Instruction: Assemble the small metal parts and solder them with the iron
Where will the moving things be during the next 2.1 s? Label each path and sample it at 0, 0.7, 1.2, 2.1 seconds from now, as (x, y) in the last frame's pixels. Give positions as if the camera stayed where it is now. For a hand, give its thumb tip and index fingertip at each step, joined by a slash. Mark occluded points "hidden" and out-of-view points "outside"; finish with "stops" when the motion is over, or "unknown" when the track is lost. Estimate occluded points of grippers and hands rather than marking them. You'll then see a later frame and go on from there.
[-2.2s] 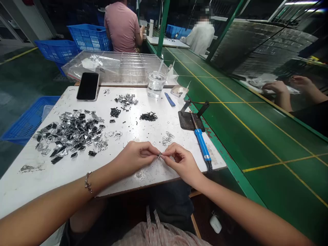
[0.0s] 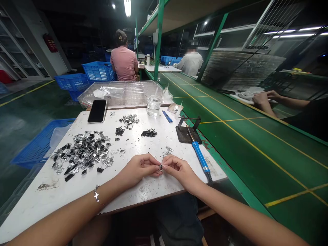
blue soldering iron: (197, 150) (197, 150) (197, 150) (215, 154)
small silver and black metal part: (161, 167) (162, 165) (160, 167) (147, 151)
left hand: (161, 167)/(160, 167) (160, 170)/(163, 166) (159, 169)/(159, 167) (145, 152)/(147, 154)
right hand: (163, 166)/(163, 169) (164, 162)/(167, 170) (161, 162)/(166, 171) (212, 158)/(213, 158)

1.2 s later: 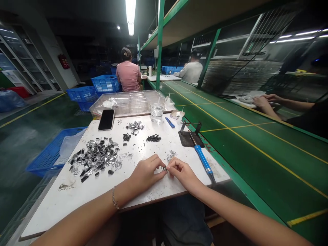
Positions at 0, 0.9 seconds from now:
blue soldering iron: (199, 151) (215, 154)
small silver and black metal part: (166, 169) (152, 154)
left hand: (164, 171)/(164, 169) (152, 155)/(153, 157)
right hand: (166, 164)/(171, 173) (212, 159)/(213, 158)

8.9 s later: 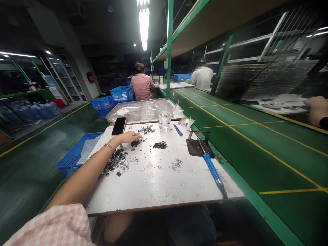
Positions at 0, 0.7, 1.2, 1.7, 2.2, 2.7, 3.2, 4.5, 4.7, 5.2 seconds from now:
bunch of thin wire springs: (125, 167) (125, 167) (125, 167) (125, 167) (125, 167) (125, 167) (125, 167) (125, 167) (125, 167) (131, 180)
left hand: (143, 137)/(143, 140) (138, 146)/(140, 145) (127, 149)/(129, 152) (126, 148)/(127, 150) (127, 149)/(126, 150) (126, 149)/(126, 149) stops

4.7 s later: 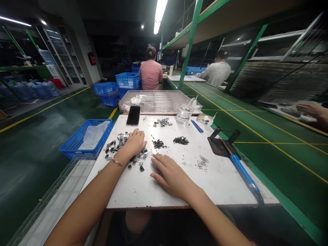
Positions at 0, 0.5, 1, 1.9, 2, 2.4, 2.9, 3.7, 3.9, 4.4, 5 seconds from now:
small silver and black metal part: hidden hidden hidden hidden hidden (173, 145) (177, 154) (197, 146) (199, 146) (198, 148) (187, 151)
bunch of thin wire springs: (149, 155) (157, 176) (158, 174) (160, 172) stops
left hand: (145, 141)/(144, 138) (145, 141)/(143, 139) (145, 140)/(144, 139) (142, 132)/(144, 131) (144, 132)/(145, 133) (175, 147)/(177, 144) (166, 146)/(168, 142) (185, 169)/(189, 159) (190, 176)/(194, 165) (191, 175)/(188, 175) (161, 143)/(163, 144)
right hand: (152, 174)/(150, 160) (159, 174)/(158, 170) (151, 167)/(154, 162) (167, 168)/(163, 168) (169, 166)/(164, 166) (181, 153)/(177, 145) (178, 153)/(176, 154) (202, 145)/(199, 149) (204, 146)/(201, 151) (203, 147)/(200, 152) (191, 148)/(187, 154)

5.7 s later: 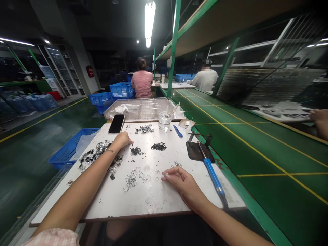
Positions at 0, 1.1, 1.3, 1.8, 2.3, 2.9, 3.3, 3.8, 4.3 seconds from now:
left hand: (133, 143)/(130, 144) (137, 140)/(132, 138) (138, 143)/(134, 140) (142, 145)/(141, 140) (150, 158)/(152, 154) (164, 172)/(165, 172) (167, 172)/(167, 172) (167, 170)/(167, 171) (164, 173)/(163, 175)
right hand: (168, 175)/(169, 173) (169, 171)/(165, 170) (169, 171)/(165, 168) (168, 174)/(167, 169) (166, 176)/(162, 169) (166, 175)/(166, 172) (167, 175)/(168, 172) (170, 171)/(170, 168) (169, 181)/(164, 168)

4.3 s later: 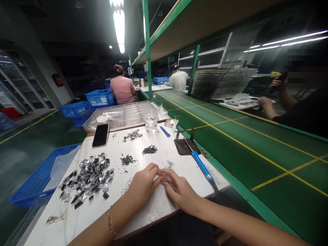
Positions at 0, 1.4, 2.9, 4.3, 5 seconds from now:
blue soldering iron: (197, 159) (217, 188) (205, 193) (196, 158) (197, 158)
left hand: (159, 175)/(159, 177) (151, 163)/(155, 163) (154, 165)/(156, 164) (150, 160)/(152, 159) (168, 177)/(167, 179)
right hand: (165, 182)/(159, 170) (220, 194)/(217, 188) (211, 198)/(208, 198) (203, 161)/(192, 157) (171, 188)/(165, 174)

